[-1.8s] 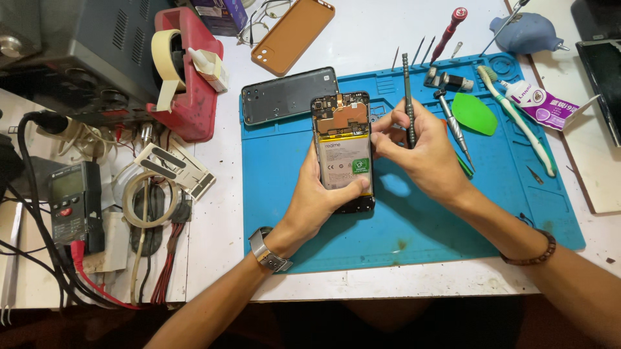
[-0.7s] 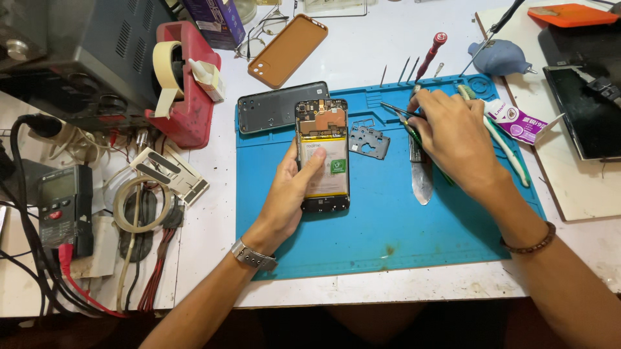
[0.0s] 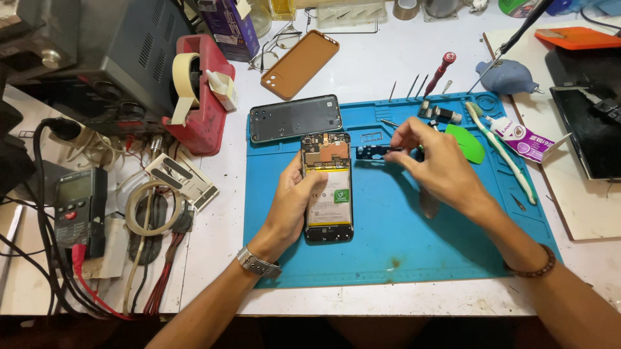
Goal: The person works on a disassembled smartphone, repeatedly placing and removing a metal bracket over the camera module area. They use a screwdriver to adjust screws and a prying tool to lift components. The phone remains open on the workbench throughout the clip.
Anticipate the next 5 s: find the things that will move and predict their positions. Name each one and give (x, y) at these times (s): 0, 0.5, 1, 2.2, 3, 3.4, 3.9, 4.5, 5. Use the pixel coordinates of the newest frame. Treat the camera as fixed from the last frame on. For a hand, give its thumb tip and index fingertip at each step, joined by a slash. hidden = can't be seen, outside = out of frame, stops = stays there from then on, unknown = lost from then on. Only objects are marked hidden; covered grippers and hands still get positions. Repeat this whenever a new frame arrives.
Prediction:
opened smartphone with exposed battery: (328, 187) (335, 188) (338, 190) (343, 191) (344, 190) (349, 193) (353, 195) (352, 195) (342, 198)
black motherboard cover bracket: (378, 152) (355, 149) (343, 155) (347, 154) (347, 156) (355, 164) (360, 168) (361, 166) (348, 161)
left hand: (327, 173)/(329, 148) (336, 177)/(339, 144) (331, 193)/(340, 141) (334, 164)/(351, 144) (333, 165)/(350, 151) (338, 174)/(359, 160) (340, 180)/(363, 157) (335, 166)/(359, 155) (354, 170)/(352, 163)
right hand: (387, 160)/(393, 145) (375, 151)/(374, 135) (365, 151)/(366, 137) (366, 145)/(370, 136) (365, 155)/(356, 146) (378, 157)/(370, 151) (371, 150)/(361, 154) (369, 147)/(363, 154) (393, 124)/(362, 151)

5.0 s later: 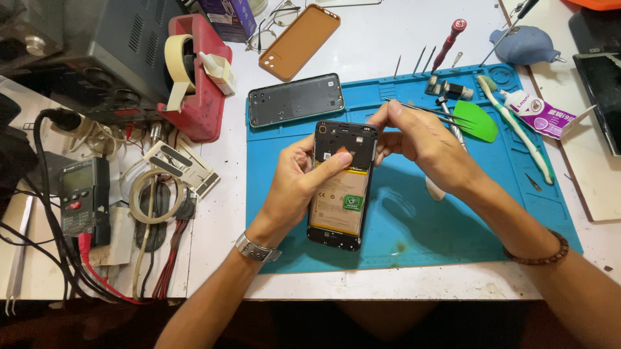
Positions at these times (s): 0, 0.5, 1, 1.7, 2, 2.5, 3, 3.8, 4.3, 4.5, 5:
opened smartphone with exposed battery: (342, 185) (337, 199) (339, 196) (338, 198) (334, 196) (333, 193) (336, 191) (340, 189) (336, 193) (337, 192) (341, 192)
left hand: (353, 155)/(351, 148) (349, 163)/(352, 161) (353, 160)/(351, 158) (349, 163)/(349, 160) (344, 160)/(346, 158) (344, 155)/(349, 154) (347, 159)/(348, 155) (347, 163)/(353, 152) (348, 167)/(351, 151) (348, 166)/(350, 153) (355, 170)/(355, 154)
right hand: (395, 104)/(363, 135) (374, 145)/(381, 180) (366, 159)/(378, 185) (366, 169)/(368, 185) (358, 168)/(356, 180) (370, 140)/(373, 157) (363, 171)/(359, 139) (374, 160)/(369, 141) (371, 149)/(364, 136) (365, 162)/(359, 141) (368, 145)/(365, 149)

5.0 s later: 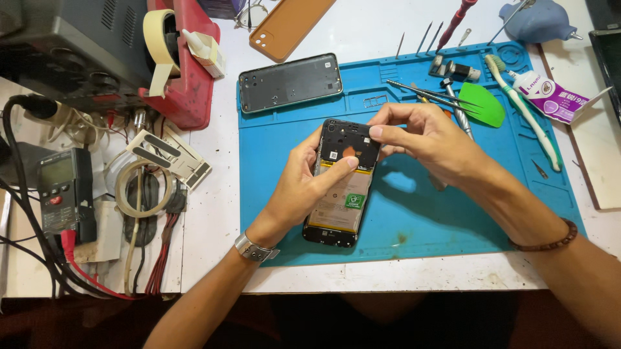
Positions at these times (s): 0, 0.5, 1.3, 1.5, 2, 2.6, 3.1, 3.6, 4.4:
opened smartphone with exposed battery: (342, 182) (338, 183) (349, 168) (371, 174) (366, 152) (360, 157) stops
black motherboard cover bracket: (349, 143) (347, 144) (340, 128) (346, 139) (331, 150) (323, 160) (328, 161) stops
silver precision screwdriver: (460, 114) (460, 114) (460, 114) (460, 114) (460, 114) (460, 114) (459, 122) (458, 128) (489, 44)
left hand: (357, 159)/(356, 142) (342, 144)/(349, 141) (338, 133)/(342, 123) (344, 140)/(351, 139) (329, 148)/(328, 140) (323, 162)/(320, 141) (327, 158)/(325, 165) (331, 162)/(323, 163) (333, 161)/(327, 163)
right hand: (370, 132)/(367, 136) (370, 130)/(366, 137) (361, 138)/(357, 138) (363, 140)/(355, 141) (350, 193)/(346, 116) (350, 186)/(336, 143) (396, 128)/(391, 119) (435, 90)/(456, 92) (502, 16)/(517, 12)

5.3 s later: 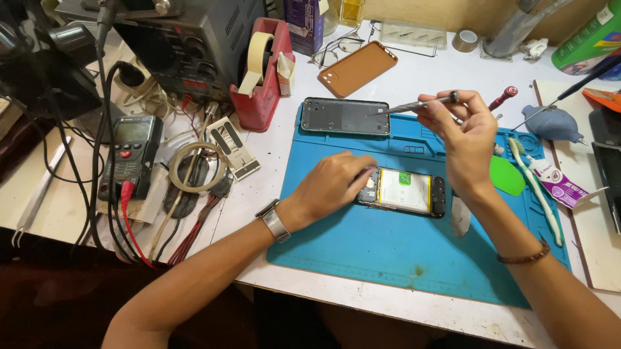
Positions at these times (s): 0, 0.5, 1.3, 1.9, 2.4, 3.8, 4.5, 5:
silver precision screwdriver: (417, 106) (423, 144) (423, 150) (422, 147) (406, 148) (401, 144) (406, 150) (407, 151)
left hand: (370, 172)/(374, 169) (373, 164)/(368, 156) (372, 168)/(371, 172) (376, 180)/(375, 172) (374, 188)/(373, 187) (369, 185)/(370, 187) stops
right hand: (430, 102)/(438, 96) (443, 139)/(448, 133) (427, 150)/(435, 133) (429, 144)/(449, 127) (409, 144)/(423, 128) (402, 143)/(408, 123) (398, 151)/(416, 133) (399, 149)/(418, 133)

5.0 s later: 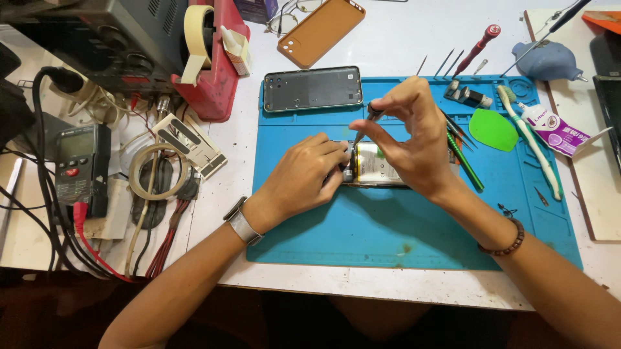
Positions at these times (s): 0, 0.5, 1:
silver precision screwdriver: (366, 125) (358, 113) (359, 96)
left hand: (339, 163)/(344, 166) (329, 149)/(338, 152) (291, 131)/(293, 142)
right hand: (362, 122)/(379, 101) (358, 112)/(372, 72) (361, 99)/(368, 88)

